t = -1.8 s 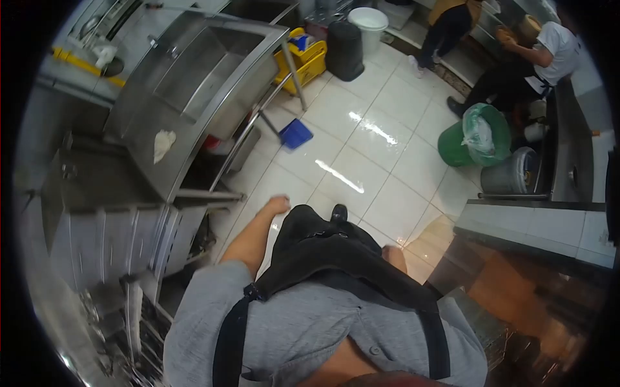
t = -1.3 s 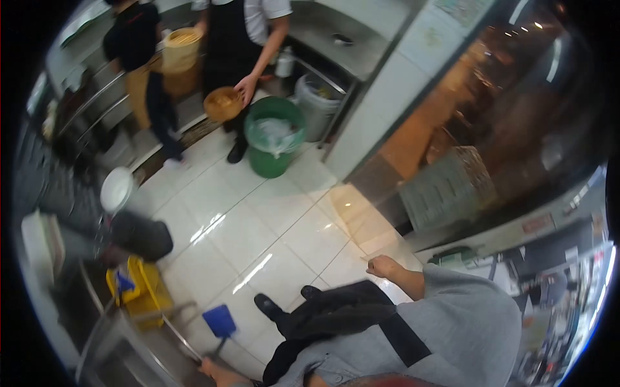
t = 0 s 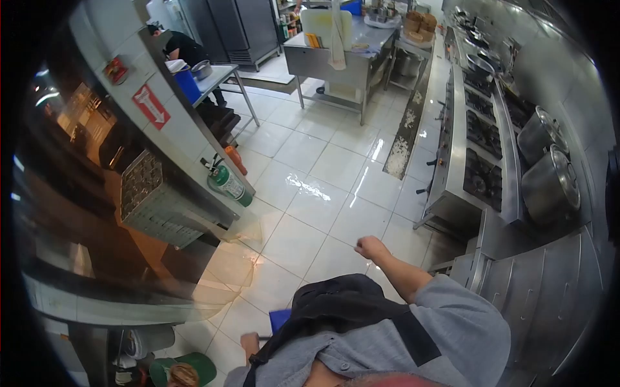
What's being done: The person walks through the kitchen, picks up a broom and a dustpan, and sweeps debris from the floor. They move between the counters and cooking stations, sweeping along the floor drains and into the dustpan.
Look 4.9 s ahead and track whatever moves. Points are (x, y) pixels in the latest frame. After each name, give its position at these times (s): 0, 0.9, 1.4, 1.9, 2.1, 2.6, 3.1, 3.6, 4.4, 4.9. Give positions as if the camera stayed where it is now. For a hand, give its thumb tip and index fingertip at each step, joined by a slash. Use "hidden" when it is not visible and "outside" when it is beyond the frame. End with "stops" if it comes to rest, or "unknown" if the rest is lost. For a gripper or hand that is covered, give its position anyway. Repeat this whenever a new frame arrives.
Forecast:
blue long-handled dustpan: (280, 320) (275, 155) (272, 161) (276, 102) (271, 81) (251, 82) (266, 60) (276, 49) (302, 33) (305, 29)
left hand: (256, 338)/(254, 339) (255, 117)/(252, 122) (247, 108)/(244, 116) (253, 66)/(253, 70) (251, 49)/(250, 53) (235, 47)/(234, 50) (251, 29)/(249, 31) (261, 22)/(260, 24) (292, 8)/(291, 9) (298, 6)/(297, 7)
right hand: (356, 249)/(360, 247) (391, 181)/(395, 184) (330, 69)/(333, 71) (302, 64)/(304, 66) (282, 48)/(284, 50) (272, 37)/(274, 38) (290, 43)/(291, 45) (299, 20)/(301, 21) (318, 24)/(319, 25) (346, 3)/(349, 5)

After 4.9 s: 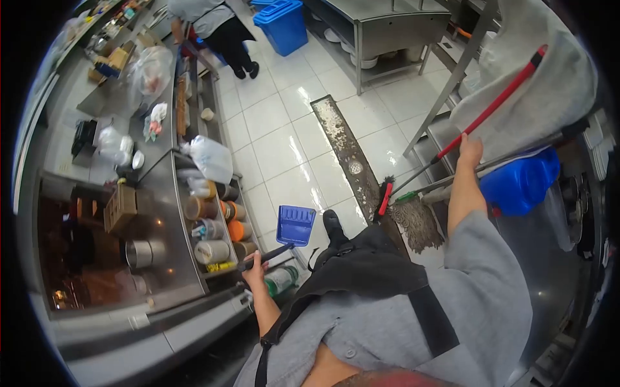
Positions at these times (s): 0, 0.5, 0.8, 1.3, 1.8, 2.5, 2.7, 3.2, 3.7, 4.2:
blue long-handled dustpan: (295, 225) (294, 148) (296, 114) (349, 84) (409, 69) (452, 59) (457, 60) (441, 48) (419, 42) (420, 41)
red broom: (448, 150) (457, 156) (442, 115) (440, 46) (438, 45) (505, 29) (509, 37) (504, 15) outside outside
left hand: (256, 253)/(255, 255) (248, 133)/(245, 138) (262, 90)/(259, 95) (328, 47)/(325, 50) (400, 28)/(397, 29) (451, 25)/(448, 26) (461, 29)/(457, 31) (447, 26)/(442, 29) (430, 24)/(426, 26) (437, 26)/(430, 27)
right hand: (464, 134)/(478, 139) (469, 121)/(469, 130) (440, 66)/(439, 74) (431, 5)/(430, 9) (433, 7)/(436, 11) (500, 5)/(499, 9) (506, 15)/(505, 17) outside outside outside

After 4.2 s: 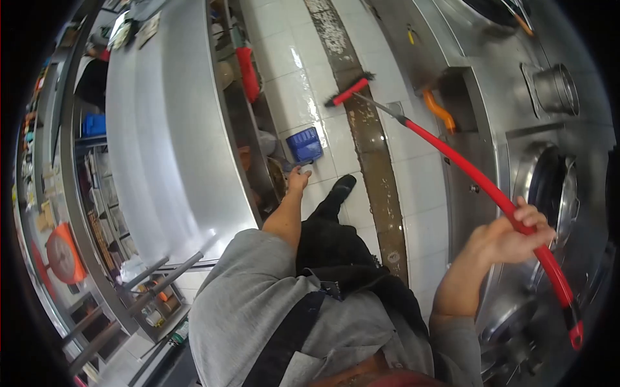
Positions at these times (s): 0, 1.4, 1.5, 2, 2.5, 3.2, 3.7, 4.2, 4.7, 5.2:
blue long-handled dustpan: (305, 146) (313, 156) stops
red broom: (462, 163) (409, 350) (404, 355) (392, 362) (385, 357) (384, 371) (379, 371) (394, 372) (400, 377) (400, 374)
left hand: (309, 173)/(298, 167) (399, 311)/(402, 308) (397, 317)/(400, 314) (389, 326)/(388, 320) (379, 318)/(381, 315) (378, 337)/(380, 335) (375, 345)/(377, 340) (390, 353)/(393, 350) (402, 355)/(403, 351) (398, 351)/(400, 347)
right hand: (556, 235)/(535, 226) outside outside outside outside outside outside outside outside outside

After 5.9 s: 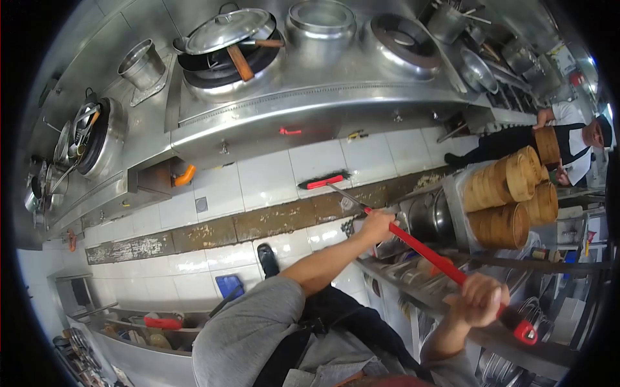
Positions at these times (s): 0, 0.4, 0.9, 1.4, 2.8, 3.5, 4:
red broom: (418, 247) (421, 229) (464, 210) (438, 171) (465, 140) (441, 163) (421, 174)
left hand: (397, 222)/(388, 224) (400, 218)/(401, 212) (357, 215)/(356, 204) (357, 139)/(358, 142) (438, 166)/(444, 152) (434, 170)/(440, 167) (408, 186)/(415, 186)
right hand: (498, 291)/(486, 304) (481, 251)/(470, 269) (528, 222)/(518, 236) (529, 189)/(517, 197) (551, 130)/(541, 135) (450, 160)/(443, 163) (444, 182)/(432, 182)

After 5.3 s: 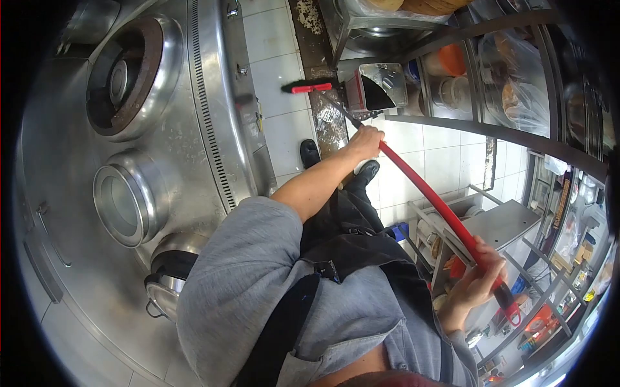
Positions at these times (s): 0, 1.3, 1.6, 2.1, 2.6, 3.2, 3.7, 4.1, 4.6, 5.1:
red broom: (407, 171) (390, 96) (343, 36) (396, 85) (356, 6) outside (368, 50) (371, 94) (389, 95) (404, 160)
left hand: (382, 144)/(380, 142) (358, 70)/(355, 68) (344, 33)/(336, 29) (420, 105)/(412, 104) outside/(356, 8) outside/(331, 0) (385, 49)/(376, 54) (376, 77)/(365, 84) (385, 66)/(376, 71) (405, 132)/(394, 138)
right hand: (503, 260)/(483, 261) (493, 222)/(489, 213) (367, 52)/(369, 52) (514, 150)/(502, 147) (417, 68)/(421, 73) (365, 6)/(357, 2) (561, 173)/(567, 171) (462, 190)/(468, 183) (480, 247)/(486, 243) (502, 300)/(503, 293)

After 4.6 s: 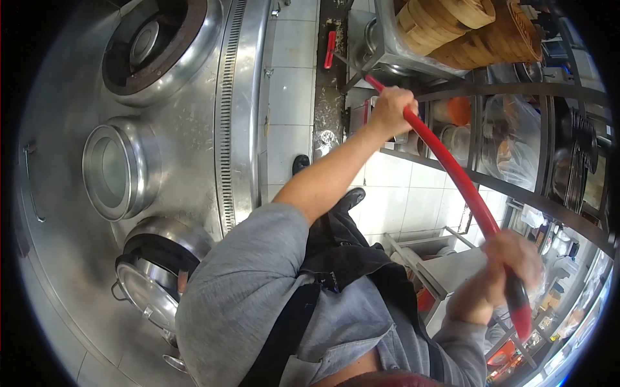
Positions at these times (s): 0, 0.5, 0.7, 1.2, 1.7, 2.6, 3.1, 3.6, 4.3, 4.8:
red broom: (426, 135) (423, 190) (434, 190) (429, 201) (425, 195) (432, 220) (431, 270) (402, 370) (362, 365) (356, 380)
left hand: (415, 108)/(407, 110) (416, 167)/(406, 171) (430, 164)/(419, 169) (421, 168)/(409, 171) (411, 156)/(402, 161) (370, 230)/(359, 228) (403, 266)/(401, 266) (379, 315)/(365, 328) (351, 333)/(350, 334) (337, 352)/(334, 354)
right hand: (492, 253)/(494, 253) (501, 298)/(501, 293) (504, 337)/(507, 330) (482, 318)/(483, 318) (482, 295)/(482, 295) (501, 212)/(492, 205) (453, 303)/(463, 283) outside outside outside

